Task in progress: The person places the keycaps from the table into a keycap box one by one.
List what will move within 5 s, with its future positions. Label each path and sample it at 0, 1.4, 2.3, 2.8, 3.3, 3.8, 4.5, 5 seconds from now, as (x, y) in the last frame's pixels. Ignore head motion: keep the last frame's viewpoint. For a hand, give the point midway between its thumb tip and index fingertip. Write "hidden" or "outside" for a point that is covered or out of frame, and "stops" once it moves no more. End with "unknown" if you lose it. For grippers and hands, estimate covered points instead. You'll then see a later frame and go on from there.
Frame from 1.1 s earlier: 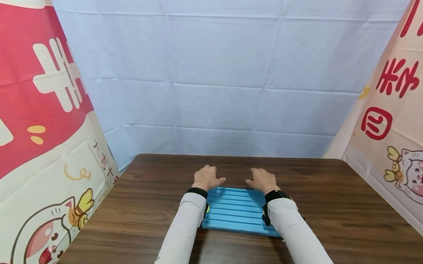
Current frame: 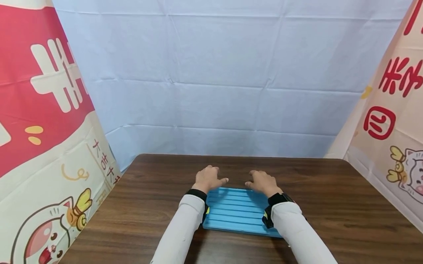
left hand: (228, 176) (220, 187) (209, 192) (205, 199) (201, 209) (198, 216) (198, 218) (198, 221)
right hand: (253, 179) (261, 193) (267, 197) (272, 202) (275, 208) (278, 214) (279, 217) (282, 219)

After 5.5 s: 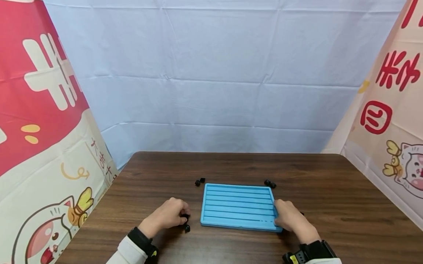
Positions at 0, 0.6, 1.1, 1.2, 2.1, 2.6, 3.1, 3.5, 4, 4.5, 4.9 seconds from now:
black keycap: (186, 216) (186, 215) (186, 213) (185, 212) (189, 199) (191, 199) (194, 198) (194, 197) (194, 197) (195, 193) (197, 194)
left hand: (194, 217) (194, 216) (191, 215) (192, 214) (198, 200) (200, 201) (202, 200) (202, 199) (204, 200) (205, 196) (207, 197)

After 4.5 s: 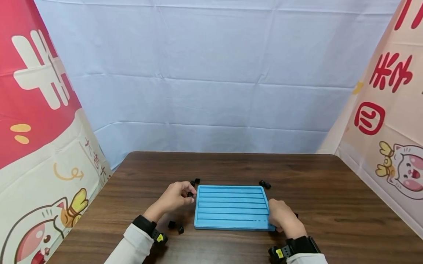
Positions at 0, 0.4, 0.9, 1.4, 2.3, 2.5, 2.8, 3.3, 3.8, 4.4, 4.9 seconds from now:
black keycap: (190, 194) (192, 195) (194, 197) (195, 197) (201, 199) stops
left hand: (200, 197) (201, 198) (202, 198) (202, 197) (208, 201) (208, 199) stops

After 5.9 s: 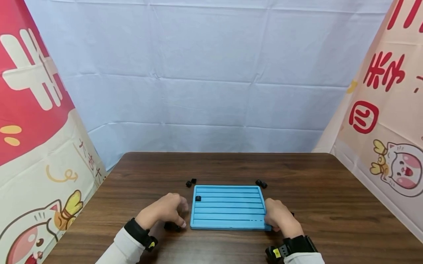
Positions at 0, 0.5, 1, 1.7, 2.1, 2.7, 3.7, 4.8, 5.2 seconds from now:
black keycap: (177, 228) hidden hidden hidden (180, 219) (181, 204) (185, 202) (195, 195) (199, 194)
left hand: (192, 219) (189, 226) (187, 227) (184, 228) (186, 222) (190, 206) (191, 204) (201, 197) (205, 196)

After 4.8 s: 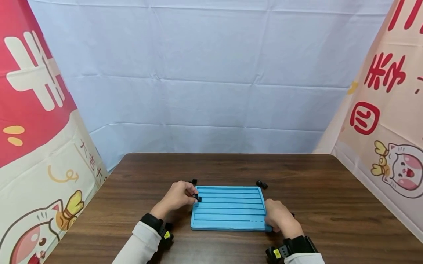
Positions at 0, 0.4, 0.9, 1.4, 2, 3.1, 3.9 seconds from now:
black keycap: (196, 196) (199, 195) (203, 194) (204, 198) stops
left hand: (202, 197) (206, 197) (210, 196) (211, 199) (210, 200) (210, 199) (205, 202)

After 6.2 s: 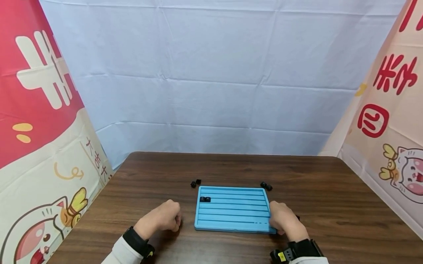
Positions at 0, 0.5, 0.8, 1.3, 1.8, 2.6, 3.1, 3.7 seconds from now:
black keycap: hidden hidden hidden hidden (175, 203) (185, 199) (187, 200) (189, 201)
left hand: (179, 226) (178, 225) (179, 219) (177, 209) (183, 207) (193, 201) (193, 201) (196, 203)

